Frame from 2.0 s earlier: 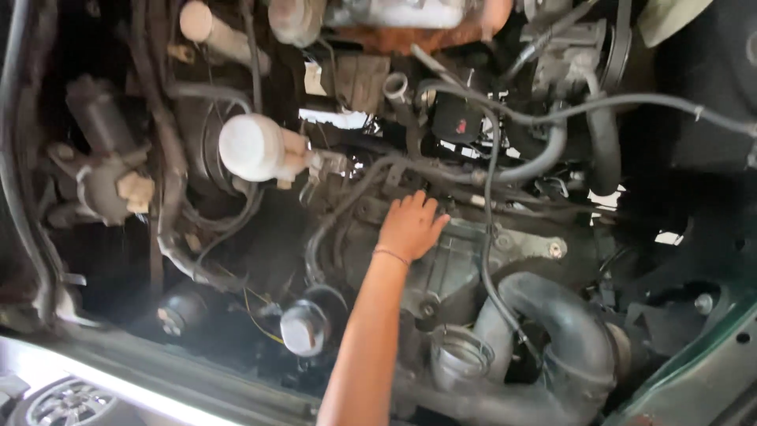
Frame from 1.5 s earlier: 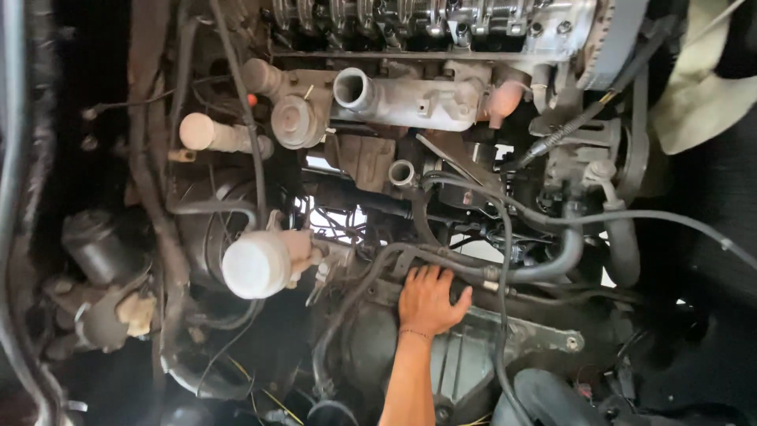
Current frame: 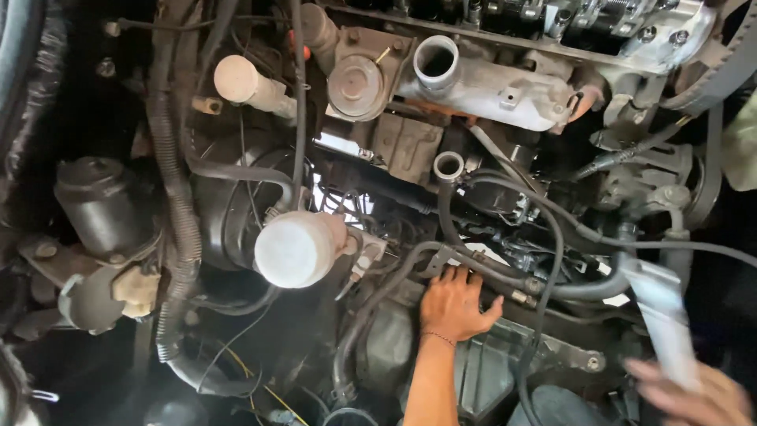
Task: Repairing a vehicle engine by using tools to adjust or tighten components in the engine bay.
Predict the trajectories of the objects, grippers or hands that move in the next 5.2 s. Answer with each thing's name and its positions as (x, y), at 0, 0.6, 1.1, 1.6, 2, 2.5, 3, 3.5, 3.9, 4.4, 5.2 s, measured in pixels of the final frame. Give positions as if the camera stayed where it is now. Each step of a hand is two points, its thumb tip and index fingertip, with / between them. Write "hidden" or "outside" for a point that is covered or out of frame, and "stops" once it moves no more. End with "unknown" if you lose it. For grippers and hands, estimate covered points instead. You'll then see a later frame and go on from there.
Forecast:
silver ring wrench: (662, 322) (589, 295) outside outside outside outside (713, 212) (722, 215) (745, 195) (645, 190) (640, 214)
left hand: (501, 300)/(477, 271) (503, 301)/(481, 266) (511, 294)/(488, 271) (515, 292)/(494, 266) (525, 280)/(501, 261) (526, 181)/(504, 154) (465, 147)/(445, 128) (459, 162)/(455, 145) (465, 148)/(456, 132) (463, 157)/(453, 130) (386, 164)/(399, 156)
right hand: (679, 397)/(661, 372) (579, 295)/(560, 286) outside outside/(716, 240) outside/(756, 217) outside (725, 214)/(701, 222) (728, 226)/(703, 228) (749, 203)/(717, 215) (665, 206)/(661, 200) (656, 225)/(655, 222)

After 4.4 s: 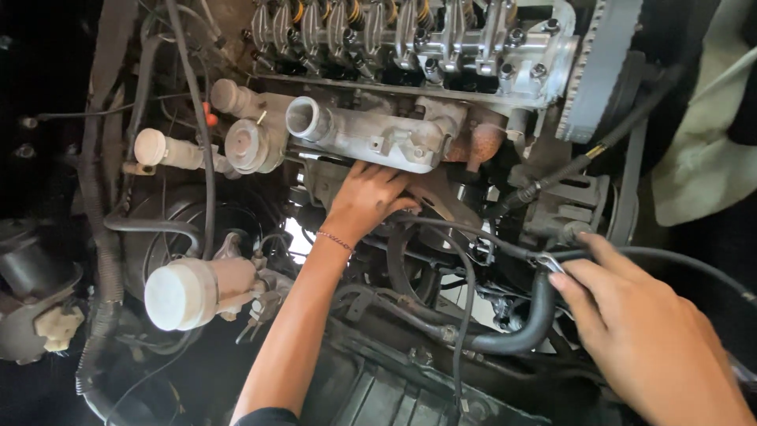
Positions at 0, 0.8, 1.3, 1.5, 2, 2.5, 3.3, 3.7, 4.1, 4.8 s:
silver ring wrench: (552, 265) (558, 288) (470, 414) (470, 389) (627, 372) hidden hidden outside outside (620, 329)
left hand: (413, 202)/(406, 176) (361, 196)/(379, 190) (347, 205)/(370, 185) (351, 204)/(375, 186) (422, 228)/(434, 214) (478, 227)/(495, 204) (491, 229)/(507, 221) (463, 239)/(469, 229) (460, 244)/(466, 235) (502, 269)/(492, 239)
right hand: (562, 284)/(571, 278) (566, 303)/(575, 300) outside/(486, 415) (472, 412)/(482, 401) (624, 340)/(631, 330) (539, 244)/(549, 244) unknown

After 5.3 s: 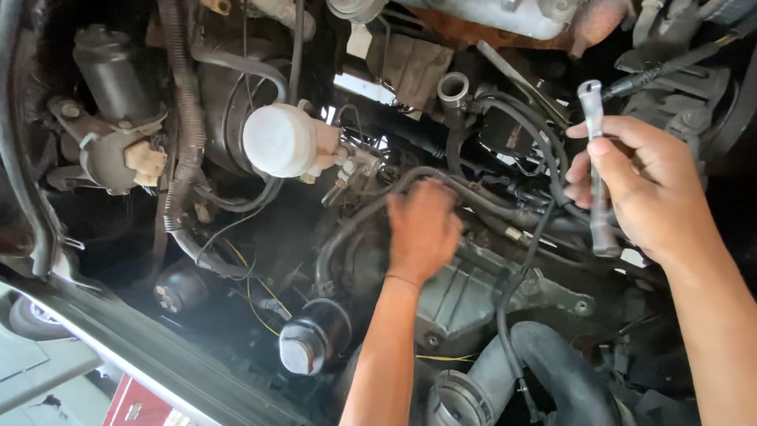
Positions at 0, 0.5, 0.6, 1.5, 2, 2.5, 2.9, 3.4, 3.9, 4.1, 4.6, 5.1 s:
silver ring wrench: (597, 166) (536, 149) (561, 145) (400, 110) (415, 71) (387, 103) (379, 123) (393, 118) (384, 126) (379, 128) (374, 130) (381, 129)
left hand: (459, 226)/(454, 199) (446, 224)/(448, 203) (447, 222)/(451, 204) (476, 239)/(478, 223) (460, 225)/(461, 215) (461, 224)/(461, 213) (460, 227)/(462, 207) (453, 228)/(459, 207) (451, 236)/(460, 211) (453, 232)/(460, 199) (450, 224)/(457, 195) (453, 235)/(455, 211)
right hand: (596, 143)/(576, 134) (548, 172)/(535, 160) (551, 164)/(537, 162) (395, 95)/(400, 89) (386, 70)/(398, 95) (385, 115)/(381, 115) (371, 156)/(365, 118) (393, 130)/(395, 132) (381, 134)/(378, 136) (374, 139)/(369, 144) (368, 140)/(364, 145) (372, 141)/(372, 152)

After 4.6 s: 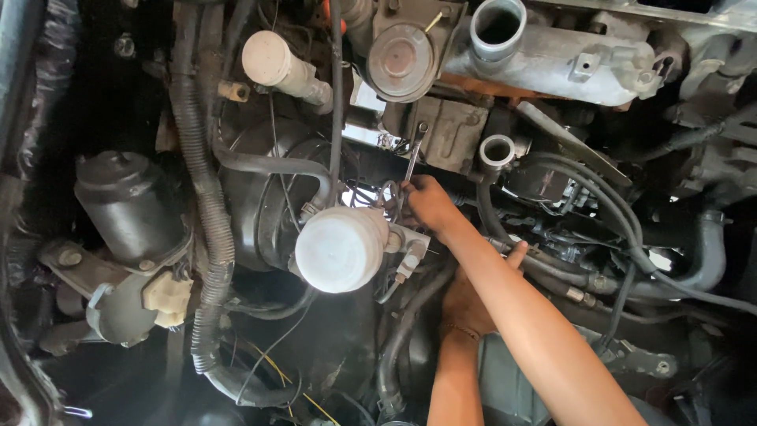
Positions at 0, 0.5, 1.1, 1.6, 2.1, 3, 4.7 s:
silver ring wrench: (409, 169) (421, 169) (441, 161) (402, 175) (399, 180) (382, 179) (390, 187)
left hand: (519, 281)/(526, 247) (519, 292)/(520, 264) (501, 286)/(498, 278) (498, 281)/(496, 266) (511, 295)/(510, 270) (505, 288)/(503, 247) (502, 300)/(506, 272)
right hand: (404, 182)/(396, 186) (413, 183)/(409, 195) (452, 169)/(448, 187) (408, 189)/(401, 198) (394, 199)/(387, 204) (383, 208)/(372, 201) (386, 220)/(385, 216)

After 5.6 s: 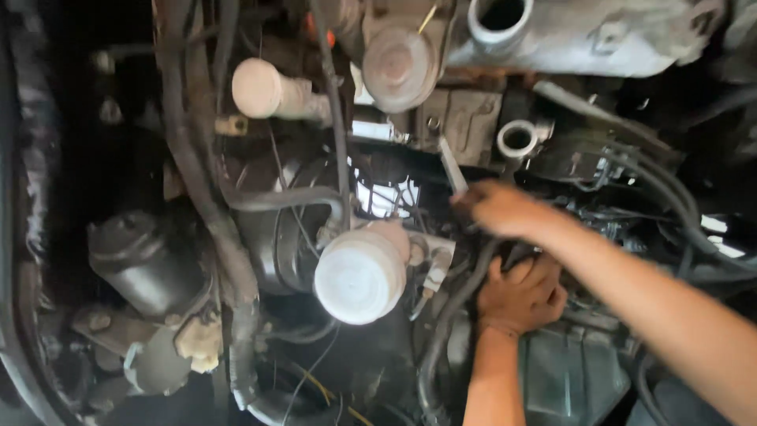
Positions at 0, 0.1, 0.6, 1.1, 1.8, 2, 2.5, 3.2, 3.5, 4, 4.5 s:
silver ring wrench: (455, 175) (477, 160) (472, 164) (426, 176) (428, 186) (426, 188) (424, 188) (435, 192) (420, 188) (410, 197) (482, 172)
left hand: (558, 282)/(553, 271) (558, 282)/(554, 269) (553, 283)/(551, 271) (558, 290)/(553, 269) (553, 296)/(548, 272) (550, 294)/(545, 276) (547, 295)/(544, 280) (549, 296)/(544, 283) (544, 305)/(539, 290) (554, 302)/(548, 268) (551, 295)/(547, 284)
right hand: (460, 194)/(466, 199) (488, 178)/(495, 191) (487, 180)/(477, 191) (427, 209)/(423, 207) (421, 205)/(426, 219) (419, 202)/(428, 221) (420, 207)/(427, 222) (431, 210)/(437, 226) (415, 209)/(418, 228) (409, 219)/(397, 222) (495, 178)/(493, 197)

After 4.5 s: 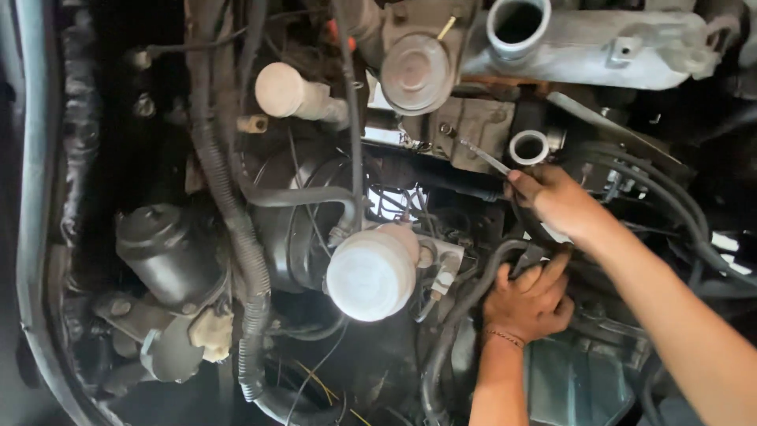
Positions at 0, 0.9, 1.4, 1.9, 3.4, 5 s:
silver ring wrench: (499, 168) (440, 181) (439, 187) (492, 174) (429, 178) (485, 173)
left hand: (563, 294)/(559, 282) (558, 297)/(556, 277) (563, 303)/(563, 272) (562, 297)/(558, 284) (569, 303)/(567, 264) (573, 295)/(574, 275)
right hand: (512, 174)/(509, 194) (441, 212)/(431, 210) (436, 211)/(431, 206) (507, 184)/(500, 200) (423, 205)/(413, 202) (481, 205)/(476, 209)

